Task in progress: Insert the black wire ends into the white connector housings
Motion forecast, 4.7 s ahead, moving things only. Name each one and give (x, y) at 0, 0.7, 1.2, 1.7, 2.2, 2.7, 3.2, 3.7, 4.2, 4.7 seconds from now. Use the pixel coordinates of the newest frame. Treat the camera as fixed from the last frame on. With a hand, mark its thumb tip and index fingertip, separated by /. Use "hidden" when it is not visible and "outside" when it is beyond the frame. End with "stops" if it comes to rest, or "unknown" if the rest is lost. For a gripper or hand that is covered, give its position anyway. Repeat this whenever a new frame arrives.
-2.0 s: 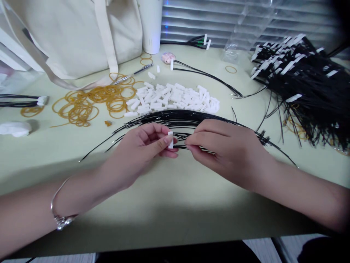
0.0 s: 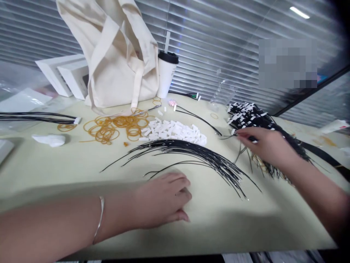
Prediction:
white connector with black wires: (175, 107) (175, 110) (179, 162) (189, 209) (183, 208) (181, 208) (179, 207) (180, 207) (184, 202) (178, 168)
left hand: (189, 224)/(188, 200) (178, 188)/(185, 176) (180, 156)/(183, 166) (192, 216)/(189, 211) (190, 223)/(187, 216) (189, 223)/(186, 216) (190, 220)/(186, 214) (190, 219)/(186, 214) (190, 215)/(187, 209) (183, 168)/(180, 169)
right hand: (238, 140)/(234, 134) (183, 114)/(186, 112) (221, 169)/(226, 171) (225, 205)/(213, 182) (174, 148)/(173, 149) (167, 150)/(169, 152) (166, 149)/(168, 151) (169, 146)/(170, 149) (171, 134)/(171, 137) unknown

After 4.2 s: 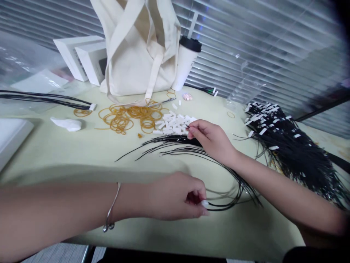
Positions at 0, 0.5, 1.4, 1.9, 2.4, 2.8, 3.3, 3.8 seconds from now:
white connector with black wires: (205, 204) (195, 166) (195, 166) (196, 167) (196, 169) (196, 169) (194, 171) (198, 173)
few black wires: (216, 148) (212, 154) (204, 165) (204, 167) (202, 167) (201, 167) (198, 169) (202, 167)
left hand: (208, 217)/(203, 209) (201, 167)/(197, 167) (199, 169)/(199, 170) (200, 172)/(199, 174) (200, 173)/(199, 174) (200, 173)/(199, 173) (200, 176)/(197, 180) (203, 174)/(199, 182)

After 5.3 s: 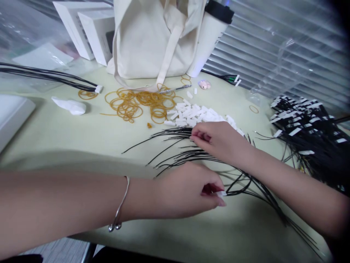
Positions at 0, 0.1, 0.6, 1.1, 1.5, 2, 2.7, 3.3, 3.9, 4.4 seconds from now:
white connector with black wires: (221, 194) (221, 194) (221, 194) (221, 194) (218, 183) (220, 167) (219, 168) (216, 168) (215, 168) (215, 172)
few black wires: hidden hidden hidden hidden (194, 106) (206, 134) (225, 175) (220, 174) (218, 174) (219, 178)
left hand: (227, 207)/(222, 200) (227, 206)/(222, 200) (227, 207)/(221, 200) (228, 206)/(221, 200) (227, 196)/(220, 193) (231, 171)/(222, 167) (226, 172)/(220, 169) (224, 172)/(218, 168) (222, 172)/(218, 170) (221, 177)/(218, 172)
right hand: (194, 139)/(195, 142) (191, 135)/(192, 137) (185, 132)/(186, 134) (183, 130)/(183, 132) (195, 106)/(191, 110) unknown

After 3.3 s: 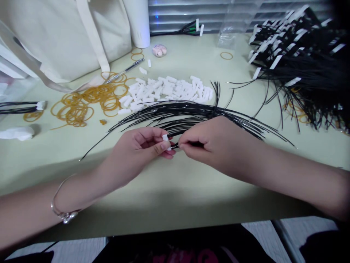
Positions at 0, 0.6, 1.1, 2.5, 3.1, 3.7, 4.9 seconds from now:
white connector with black wires: (167, 142) (167, 142) (168, 145) (165, 141) (155, 132) outside hidden
few black wires: (177, 146) (175, 146) (176, 150) (172, 144) (223, 117) outside hidden
left hand: (174, 143)/(171, 141) (172, 144)/(171, 142) (173, 149)/(172, 145) (172, 143)/(171, 142) (154, 132)/(157, 125) (153, 121)/(164, 132) (176, 152)/(175, 171)
right hand: (184, 145)/(193, 156) (183, 144)/(188, 156) (184, 151)/(191, 161) (177, 146)/(178, 151) (317, 99)/(293, 92) outside (289, 94)/(291, 99)

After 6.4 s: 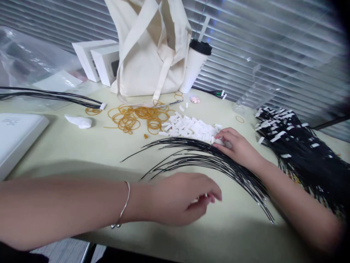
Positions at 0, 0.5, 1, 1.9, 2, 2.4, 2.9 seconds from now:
white connector housing: hidden (211, 140) (211, 162) (215, 228) stops
left hand: (206, 202)/(220, 206) (207, 202)/(218, 202) (209, 173)/(203, 167) (220, 243)/(221, 238) (219, 244)/(221, 239) (217, 244)/(218, 238) (216, 242)/(219, 238)
right hand: (216, 146)/(215, 139) (213, 144)/(210, 141) (218, 168)/(215, 162) (184, 158)/(184, 159) (183, 158)/(183, 160) (178, 163)/(181, 161) (181, 172)/(184, 167)

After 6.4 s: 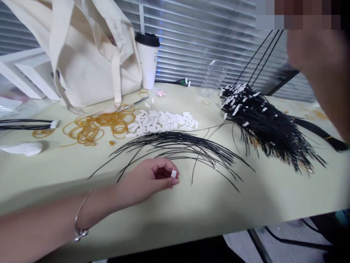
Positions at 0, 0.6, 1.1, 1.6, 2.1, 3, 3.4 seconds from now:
few black wires: hidden hidden (192, 163) (184, 173) (185, 173) (182, 170) (182, 172)
left hand: (179, 182)/(175, 178) (179, 180)/(176, 177) (179, 177)/(178, 173) (179, 178)/(177, 172) (179, 175)/(175, 170) (178, 170)/(178, 166) (178, 172)/(176, 171)

